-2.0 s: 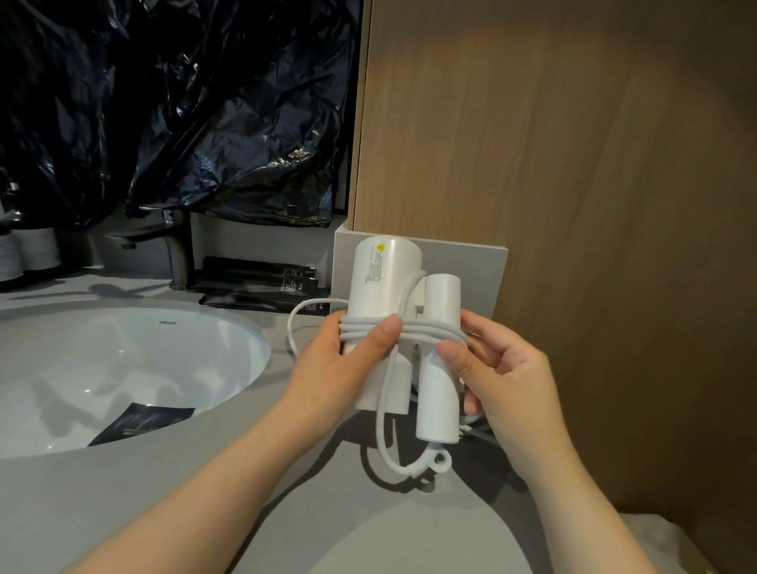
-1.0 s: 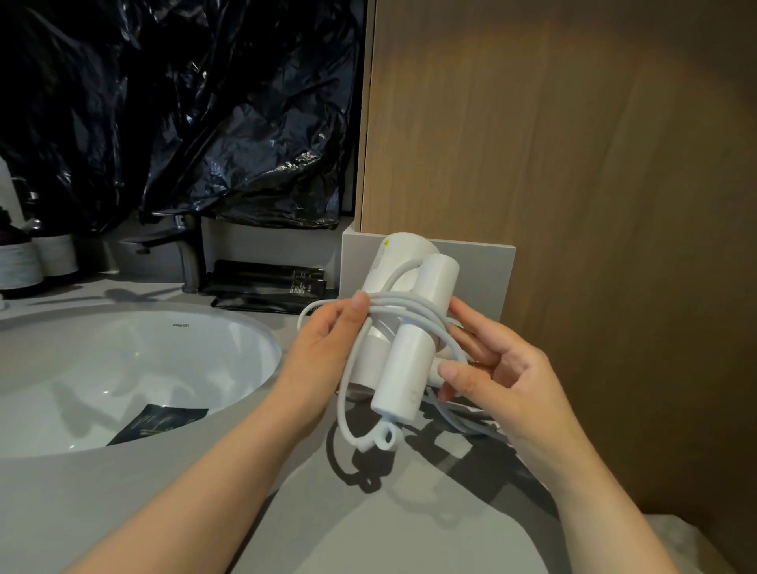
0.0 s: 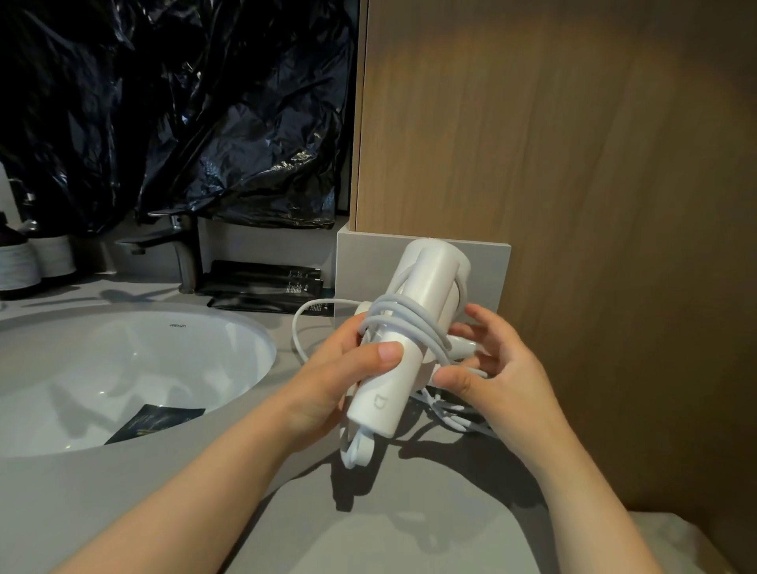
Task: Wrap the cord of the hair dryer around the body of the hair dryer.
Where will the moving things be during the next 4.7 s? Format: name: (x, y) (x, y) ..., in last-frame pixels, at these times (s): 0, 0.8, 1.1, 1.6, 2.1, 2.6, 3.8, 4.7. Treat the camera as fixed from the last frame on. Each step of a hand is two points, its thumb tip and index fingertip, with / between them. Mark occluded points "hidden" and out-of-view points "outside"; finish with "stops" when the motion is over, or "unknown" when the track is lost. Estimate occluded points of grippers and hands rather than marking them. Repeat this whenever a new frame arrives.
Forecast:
white folding hair dryer with cord: (408, 322) (421, 327) (406, 305) (418, 312) (417, 311) (415, 314) (431, 321) (429, 320)
left hand: (398, 361)/(408, 325) (410, 376)/(416, 324) (377, 350)/(397, 311) (369, 339)/(382, 328) (373, 342)/(390, 329) (378, 321)/(389, 308) (386, 335)/(397, 317) (391, 319)/(394, 294)
right hand: (435, 375)/(456, 300) (446, 358)/(463, 302) (452, 345)/(462, 288) (477, 330)/(467, 332) (474, 325)/(466, 311) (469, 328)/(472, 305) (486, 314)/(464, 326) (487, 319)/(455, 316)

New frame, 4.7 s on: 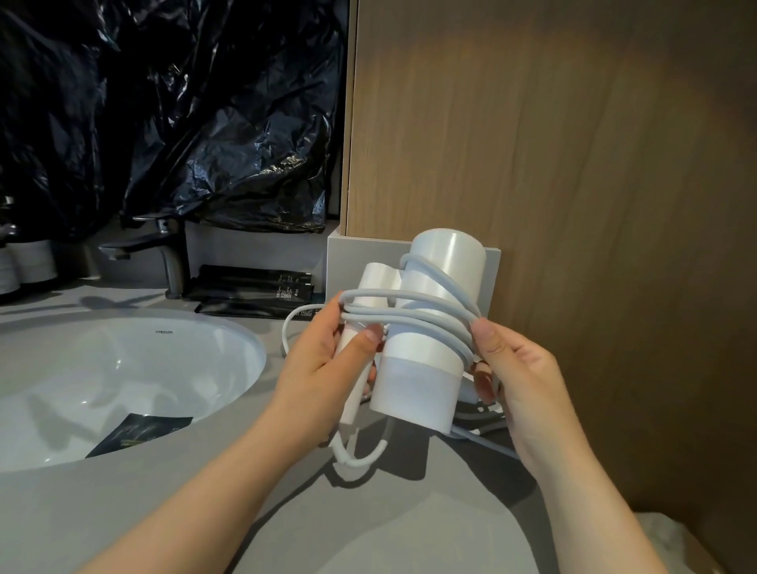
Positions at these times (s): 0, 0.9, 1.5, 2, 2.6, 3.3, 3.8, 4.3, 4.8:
white folding hair dryer with cord: (420, 325) (423, 327) (416, 326) (414, 317) (409, 327) (400, 315) (389, 316) (387, 313) (388, 320)
left hand: (382, 326)/(385, 300) (425, 403)/(379, 294) (438, 414)/(409, 323) (385, 354)/(409, 345) (418, 376)/(417, 344) (374, 322)/(393, 331) (410, 338)/(381, 325) (378, 314)/(377, 331) (363, 312)/(373, 325)
right hand: (478, 325)/(446, 321) (471, 339)/(449, 318) (464, 339)/(452, 313) (461, 341)/(448, 312) (455, 346)/(450, 311) (457, 342)/(452, 313) (444, 347)/(448, 307) (456, 348)/(442, 326) (450, 342)/(446, 314)

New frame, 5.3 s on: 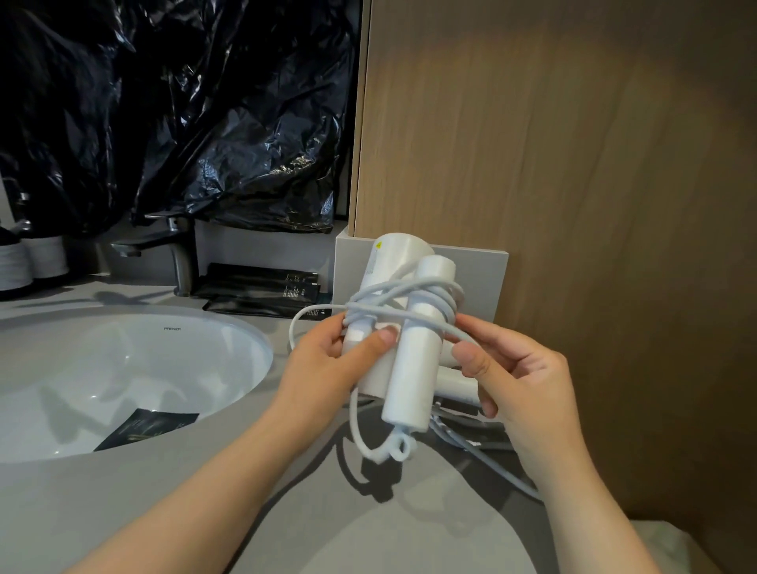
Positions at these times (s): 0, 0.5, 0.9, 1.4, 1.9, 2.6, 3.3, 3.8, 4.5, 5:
white folding hair dryer with cord: (400, 320) (402, 324) (406, 321) (420, 331) (406, 326) (411, 317) (411, 342) (416, 353) (434, 458) (441, 485)
left hand: (393, 336)/(390, 323) (417, 376)/(387, 324) (405, 363)/(407, 335) (413, 379)/(419, 344) (403, 362)/(409, 356) (376, 319)/(381, 347) (363, 334)/(380, 347) (364, 342)/(385, 355) (382, 427)/(410, 450) (394, 448)/(374, 426)
right hand: (462, 347)/(454, 311) (463, 344)/(447, 334) (462, 345)/(448, 332) (471, 339)/(456, 314) (461, 347)/(456, 314) (461, 346)/(456, 317) (457, 350)/(454, 340) (466, 359)/(464, 354) (493, 449)/(497, 427) (512, 494)/(504, 445)

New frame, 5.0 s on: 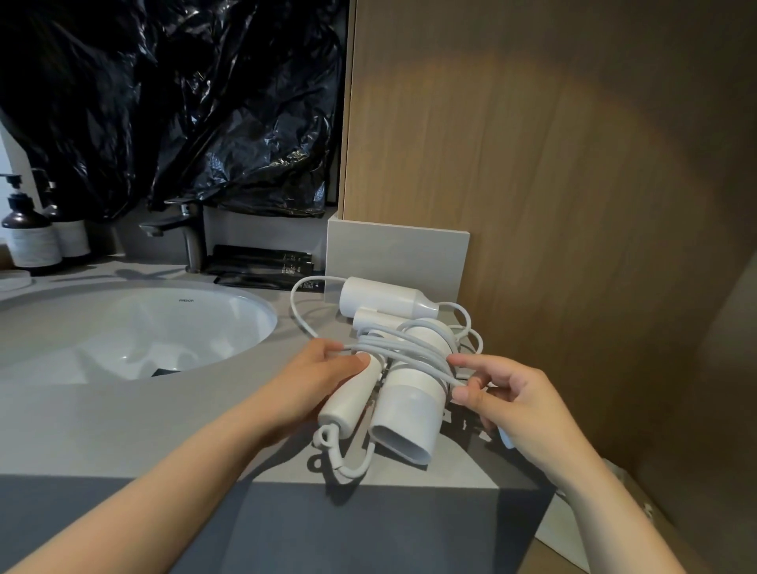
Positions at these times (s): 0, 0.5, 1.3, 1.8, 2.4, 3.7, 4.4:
white folding hair dryer with cord: (405, 385) (402, 381) (400, 389) (397, 397) (395, 395) (388, 403) (393, 406)
left hand: (372, 360)/(359, 355) (376, 374)/(357, 364) (370, 381)/(361, 348) (371, 348)/(348, 384) (355, 347)/(354, 366) (338, 383)/(346, 368) (338, 394)/(356, 380)
right hand: (450, 387)/(445, 355) (440, 377)/(437, 344) (441, 385)/(444, 369) (425, 379)/(434, 352) (419, 371)/(428, 365) (396, 336)/(385, 325) (387, 359)/(375, 345)

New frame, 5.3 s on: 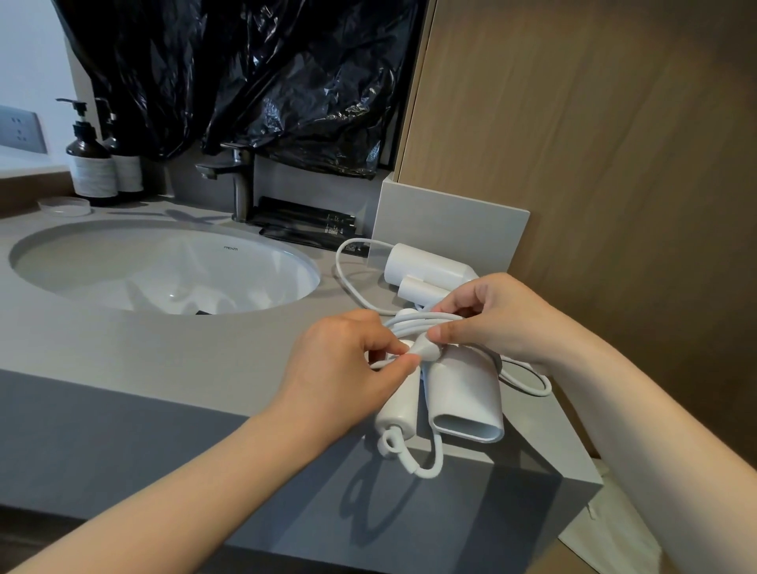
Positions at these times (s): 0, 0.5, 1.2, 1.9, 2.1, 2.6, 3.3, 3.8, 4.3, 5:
white folding hair dryer with cord: (445, 376) (445, 375) (445, 374) (447, 372) (445, 373) (452, 365) (451, 364) (454, 355) (450, 355) (445, 353)
left hand: (418, 355)/(412, 353) (418, 347)/(398, 364) (409, 351)/(407, 361) (416, 351)/(408, 358) (418, 349)/(408, 351) (429, 343)/(414, 346) (438, 327)/(421, 331) (428, 332)/(426, 330) (422, 334)/(423, 331) (428, 331)/(413, 307)
right hand: (422, 330)/(420, 323) (424, 324)/(422, 325) (425, 323)/(422, 319) (429, 333)/(431, 320) (423, 338)/(435, 325) (431, 332)/(450, 331) (432, 323)/(451, 313) (453, 324)/(452, 304) (467, 318)/(456, 309) (458, 300)/(440, 287)

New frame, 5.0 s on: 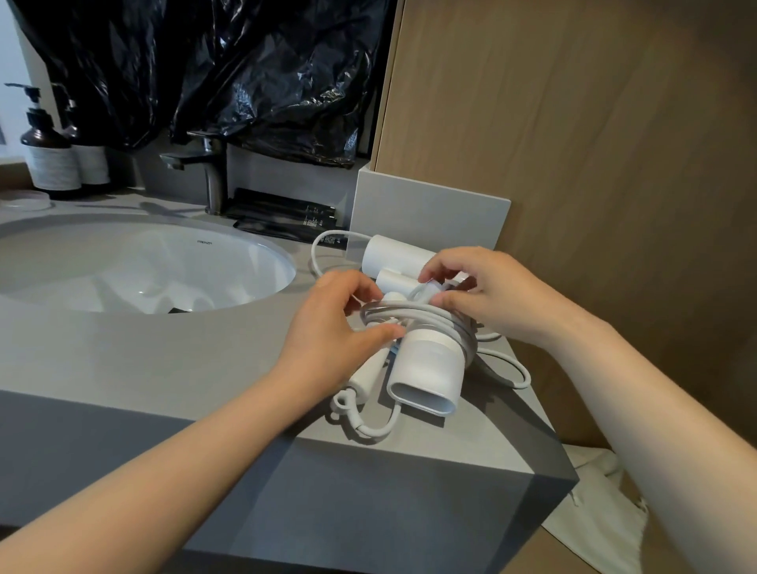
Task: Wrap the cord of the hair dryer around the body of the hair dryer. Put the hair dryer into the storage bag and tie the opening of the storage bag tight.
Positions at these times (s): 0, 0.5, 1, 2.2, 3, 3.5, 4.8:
beige drawstring storage bag: (601, 523) (601, 523) (601, 523) (601, 523) (594, 514) (654, 531) outside
left hand: (400, 327)/(384, 301) (389, 329)/(402, 302) (391, 325)/(401, 293) outside/(678, 552) (593, 554)/(582, 539) (616, 546)/(603, 530) (742, 175)/(737, 185)
right hand: (431, 294)/(413, 280) (506, 314)/(491, 314) (491, 328)/(477, 313) outside outside (686, 559)/(689, 552) outside

